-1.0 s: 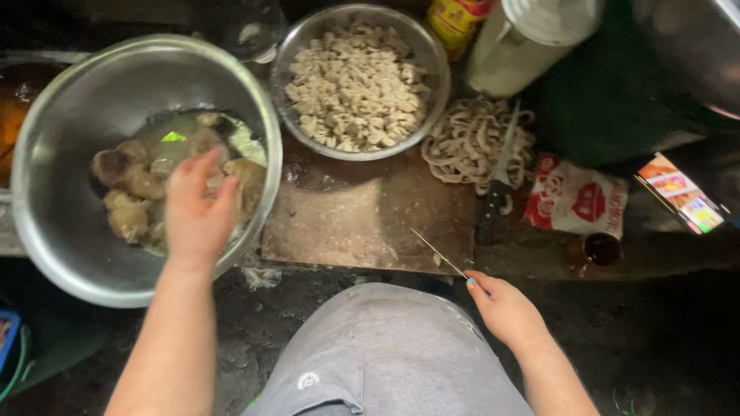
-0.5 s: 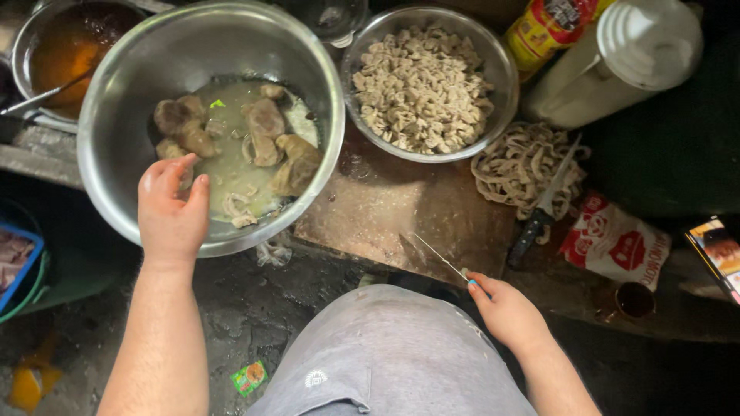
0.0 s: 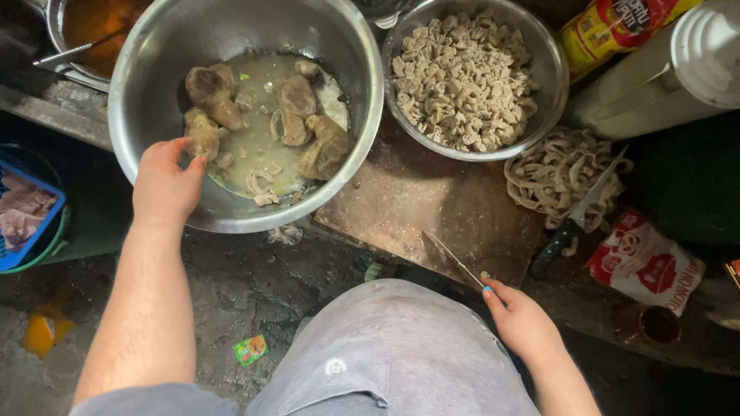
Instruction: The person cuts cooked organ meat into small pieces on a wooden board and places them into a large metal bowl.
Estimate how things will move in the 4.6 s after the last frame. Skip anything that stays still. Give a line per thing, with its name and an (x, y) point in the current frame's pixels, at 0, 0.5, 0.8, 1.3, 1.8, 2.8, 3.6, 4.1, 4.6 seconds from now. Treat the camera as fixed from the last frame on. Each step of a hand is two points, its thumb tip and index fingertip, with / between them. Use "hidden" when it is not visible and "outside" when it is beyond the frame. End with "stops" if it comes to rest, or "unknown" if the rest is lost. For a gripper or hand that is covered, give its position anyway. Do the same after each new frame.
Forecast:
thin-bladed kitchen knife: (462, 267) (470, 270) (475, 272) (480, 271) (490, 283) (490, 275) (489, 276) (489, 276) (495, 283)
dark-capped lobed organ meat piece: (214, 95) (214, 95) (214, 95) (214, 95) (214, 95) (214, 95) (214, 95) (212, 96) (202, 78)
flat pale organ meat piece: (295, 109) (295, 109) (295, 109) (295, 109) (295, 109) hidden (293, 120) (301, 163) (301, 163)
large brown organ meat chunk: (325, 148) (325, 148) (325, 148) (325, 148) (321, 144) (327, 119) (332, 102) stops
small curled intestine piece: (261, 187) (271, 201) (290, 187) (334, 157) hidden hidden hidden (258, 188) (258, 188)
left hand: (203, 159)/(190, 142) (264, 214)/(271, 196) (259, 210)/(263, 206) (321, 159)/(332, 148) (301, 139)/(305, 122) (323, 120)/(318, 94) (296, 123)/(274, 97) (227, 102)/(200, 82) (210, 87)/(186, 65)
right hand: (485, 292)/(487, 281) (491, 298)/(492, 287) (496, 299)/(496, 288) (499, 300)/(500, 289) (508, 314)/(508, 303) (509, 302)/(511, 291) (507, 301)/(509, 290) (509, 302)/(510, 292) (516, 311)/(518, 300)

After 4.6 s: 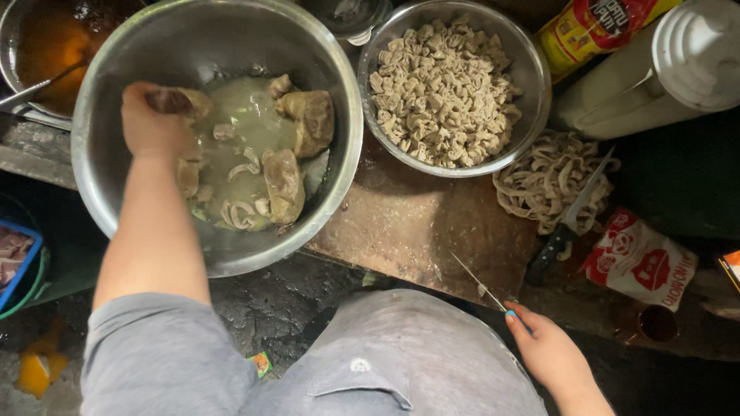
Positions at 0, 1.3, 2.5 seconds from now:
dark-capped lobed organ meat piece: (177, 104) (244, 127) (244, 127)
rounded yellowish organ meat piece: (187, 176) (155, 120) (199, 171)
left hand: (185, 112)/(158, 92) (173, 147)/(135, 111) (269, 168)/(252, 142)

